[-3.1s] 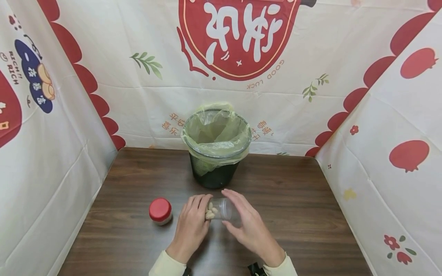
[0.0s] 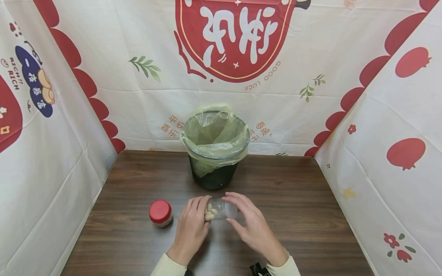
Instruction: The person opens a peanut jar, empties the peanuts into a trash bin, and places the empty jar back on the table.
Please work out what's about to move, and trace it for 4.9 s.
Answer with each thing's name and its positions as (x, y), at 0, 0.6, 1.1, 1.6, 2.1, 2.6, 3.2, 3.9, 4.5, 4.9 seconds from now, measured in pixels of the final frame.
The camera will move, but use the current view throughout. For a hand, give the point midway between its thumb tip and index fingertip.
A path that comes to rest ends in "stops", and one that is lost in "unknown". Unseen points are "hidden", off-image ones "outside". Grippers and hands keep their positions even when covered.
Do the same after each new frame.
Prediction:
clear plastic jar: (213, 210) (206, 203) (195, 201) (193, 201) (192, 201) (191, 202) (185, 197) (174, 186) (163, 163) (166, 145)
clear plastic lid: (230, 209) (250, 199) (281, 200) (295, 208) (290, 217) (287, 221) stops
left hand: (216, 207) (208, 205) (199, 202) (198, 202) (196, 203) (195, 203) (190, 199) (180, 187) (166, 165) (166, 148)
right hand: (232, 209) (253, 198) (283, 198) (298, 204) (296, 216) (293, 220) (296, 210) (288, 181) (273, 156) (259, 136)

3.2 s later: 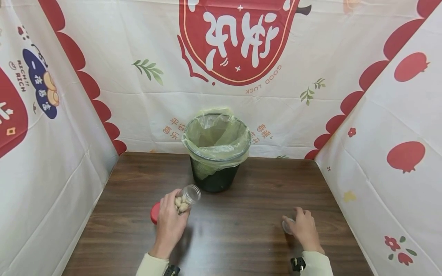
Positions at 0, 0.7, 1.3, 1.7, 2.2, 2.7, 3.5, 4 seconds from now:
clear plastic jar: (186, 199) (176, 187) (165, 165) (168, 147) (177, 130) (184, 122) (190, 114) (195, 108)
left hand: (192, 200) (181, 189) (168, 166) (168, 150) (177, 132) (183, 122) (188, 113) (190, 105)
right hand: (297, 212) (289, 183) (274, 158) (260, 138) (250, 122) (250, 126) stops

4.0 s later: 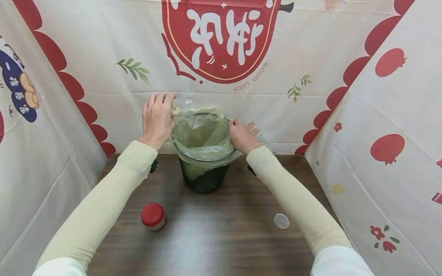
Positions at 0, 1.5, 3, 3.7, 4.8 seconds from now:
clear plastic jar: (182, 107) (191, 111) (188, 104) (187, 109) (188, 113)
left hand: (177, 104) (191, 98) (187, 96) (184, 101) (184, 106)

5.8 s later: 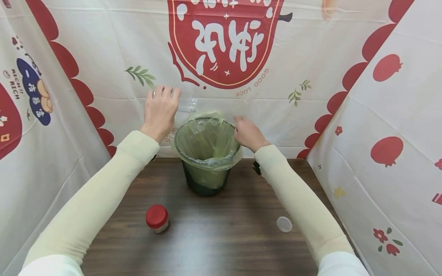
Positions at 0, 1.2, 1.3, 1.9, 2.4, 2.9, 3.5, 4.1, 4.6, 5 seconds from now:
clear plastic jar: (185, 104) (174, 133) (176, 141) (174, 167) (140, 175) (119, 195) (122, 208) stops
left hand: (180, 97) (178, 137) (179, 143) (181, 166) (150, 176) (130, 194) (130, 208) (130, 211) (136, 224) (151, 227)
right hand: (242, 121) (240, 147) (241, 151) (247, 173) (246, 185) (246, 194) unknown

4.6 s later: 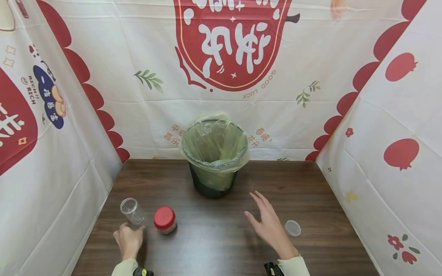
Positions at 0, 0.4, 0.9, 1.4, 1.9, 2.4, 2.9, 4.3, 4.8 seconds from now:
peanut jar with red lid: (165, 220) (165, 220) (163, 222) (167, 220) (178, 212) (199, 212) (214, 212) (216, 210) (216, 208)
left hand: (144, 225) (158, 228) (170, 222) (175, 220) (182, 210) (200, 207) (213, 207) (219, 209) (218, 207)

